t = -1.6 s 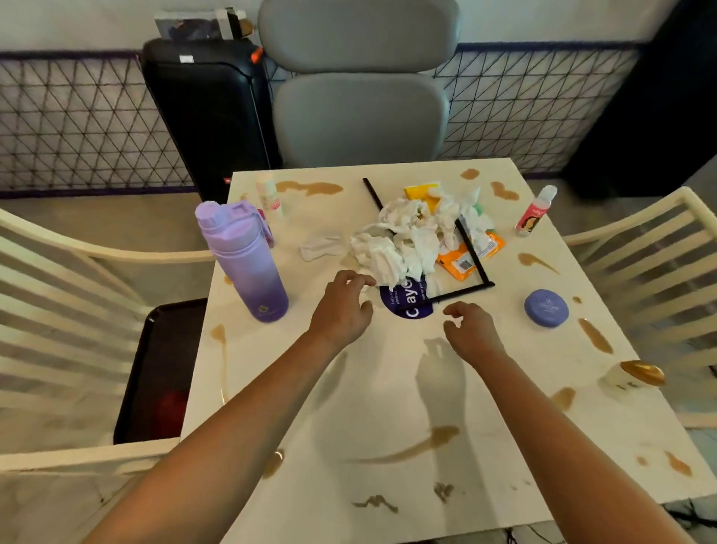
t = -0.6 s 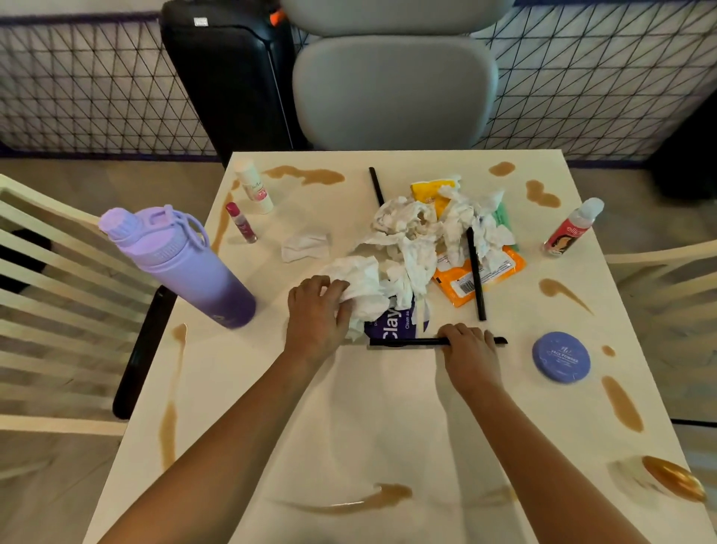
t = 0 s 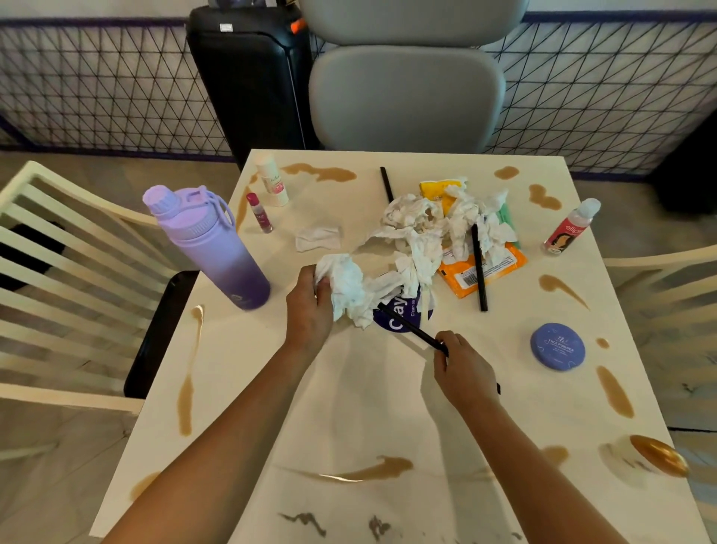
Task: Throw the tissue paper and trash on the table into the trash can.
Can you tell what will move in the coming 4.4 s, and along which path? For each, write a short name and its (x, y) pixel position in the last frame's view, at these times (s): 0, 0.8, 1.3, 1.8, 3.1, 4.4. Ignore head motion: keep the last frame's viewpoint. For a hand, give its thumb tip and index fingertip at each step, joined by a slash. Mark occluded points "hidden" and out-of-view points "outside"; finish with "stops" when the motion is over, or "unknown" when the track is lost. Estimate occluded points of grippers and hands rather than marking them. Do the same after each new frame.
large crumpled white tissue: (342, 284) outside outside outside (171, 464) hidden
black straw: (431, 341) (118, 478) outside (29, 482) (196, 464) outside
left hand: (319, 280)/(322, 275) outside outside outside (170, 479)/(180, 466) outside
right hand: (442, 350)/(439, 339) (182, 489)/(174, 448) (33, 515)/(13, 482) (39, 521)/(52, 484) (193, 479)/(197, 468) (50, 512)/(59, 482)

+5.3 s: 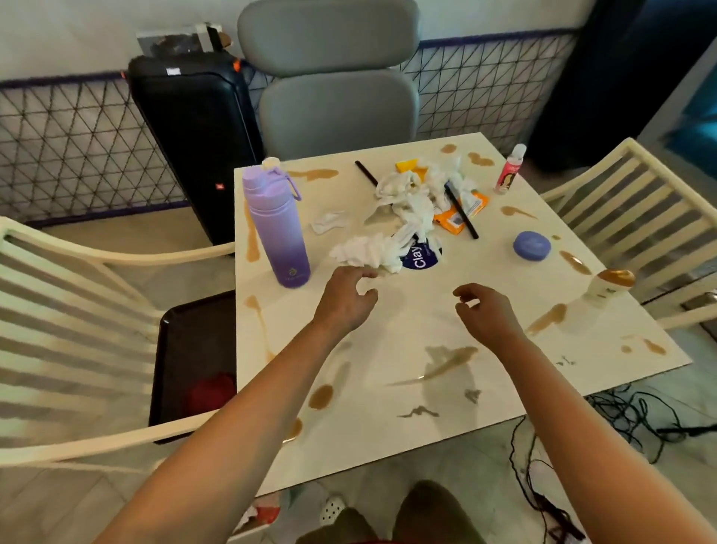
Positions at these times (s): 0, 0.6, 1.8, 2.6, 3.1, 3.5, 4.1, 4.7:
twisted white tissue: (364, 251) (384, 250) (376, 250) (260, 405) (166, 542) (174, 528) (212, 507) (228, 501)
black straw: (462, 212) (462, 212) (465, 225) (306, 399) (216, 540) (221, 526) (237, 516) (258, 488)
left hand: (373, 292)/(376, 274) (393, 248)/(375, 231) (377, 247)/(376, 232) (265, 435)/(250, 418) outside outside (193, 527)/(195, 507) (228, 523)/(224, 498)
right hand: (461, 303)/(453, 293) (488, 238)/(479, 233) (479, 262)/(467, 251) (359, 437)/(343, 437) outside (241, 538)/outside (245, 523)/(238, 524) (262, 504)/(250, 488)

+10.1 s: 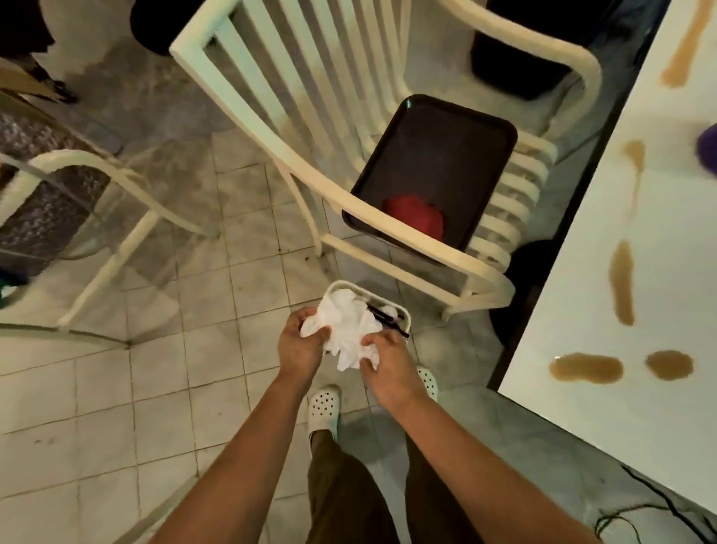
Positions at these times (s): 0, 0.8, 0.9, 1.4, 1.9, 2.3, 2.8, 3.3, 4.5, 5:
small crumpled white tissue: (325, 317) (344, 301) (347, 305) (345, 312) (345, 312) hidden hidden hidden hidden hidden
crumpled white tissue wad: (358, 339) (368, 320) (371, 324) (378, 322) (378, 322) hidden hidden hidden hidden hidden
left hand: (326, 332)/(319, 315) (355, 320)/(356, 308) (359, 321)/(359, 311) (339, 317)/(340, 301) (372, 290)/(383, 267) outside outside outside outside outside
right hand: (363, 355)/(360, 336) (370, 333)/(375, 318) (371, 337)/(378, 325) (371, 335)/(371, 324) (400, 313)/(403, 284) outside outside outside outside outside

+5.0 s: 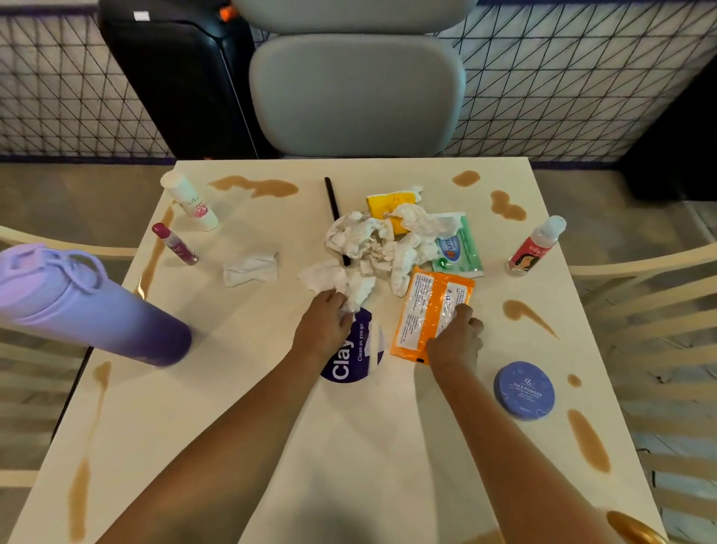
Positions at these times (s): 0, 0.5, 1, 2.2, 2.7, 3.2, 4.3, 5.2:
long white tissue: (342, 284) (322, 310) (235, 372) outside outside (111, 526) hidden hidden
orange wipes packet: (432, 314) (432, 319) (363, 340) outside outside (121, 516) outside outside
left hand: (349, 313)/(344, 302) (323, 331)/(300, 308) (210, 414)/(197, 390) outside outside outside/(123, 518) outside outside
right hand: (444, 339)/(461, 312) (441, 345)/(451, 334) (359, 399)/(363, 377) outside outside (134, 540)/(122, 522) outside outside

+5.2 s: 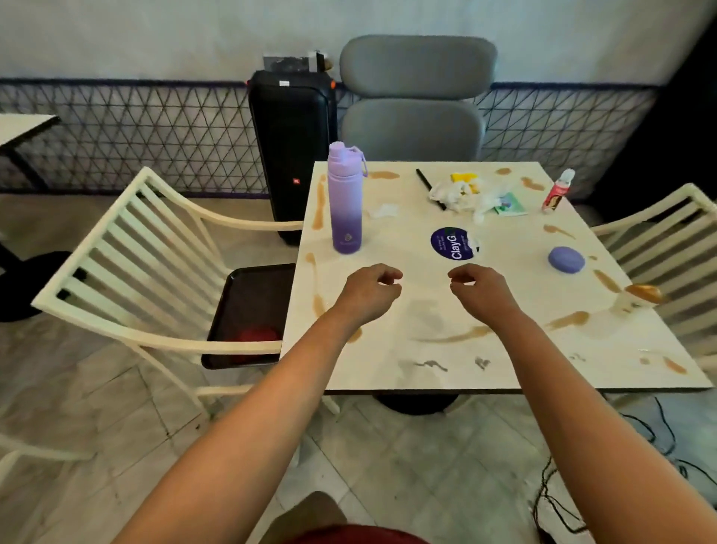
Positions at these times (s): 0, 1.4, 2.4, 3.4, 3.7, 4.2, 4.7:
small folded white tissue: (385, 211) (397, 207) (416, 212) (244, 380) (195, 414) (175, 426) (209, 430)
crumpled white tissue scrap: (483, 206) (483, 206) (491, 219) (282, 369) (231, 405) (228, 411) (257, 421)
left hand: (398, 283)/(404, 272) (401, 219)/(391, 201) (413, 217)/(415, 216) (246, 396)/(235, 386) (200, 436)/(191, 424) (186, 448)/(183, 444) (215, 444)/(217, 442)
right hand: (460, 283)/(451, 275) (496, 212)/(490, 203) (495, 223)/(490, 213) (287, 378)/(269, 353) (232, 411)/(225, 386) (223, 421)/(222, 399) (254, 426)/(259, 411)

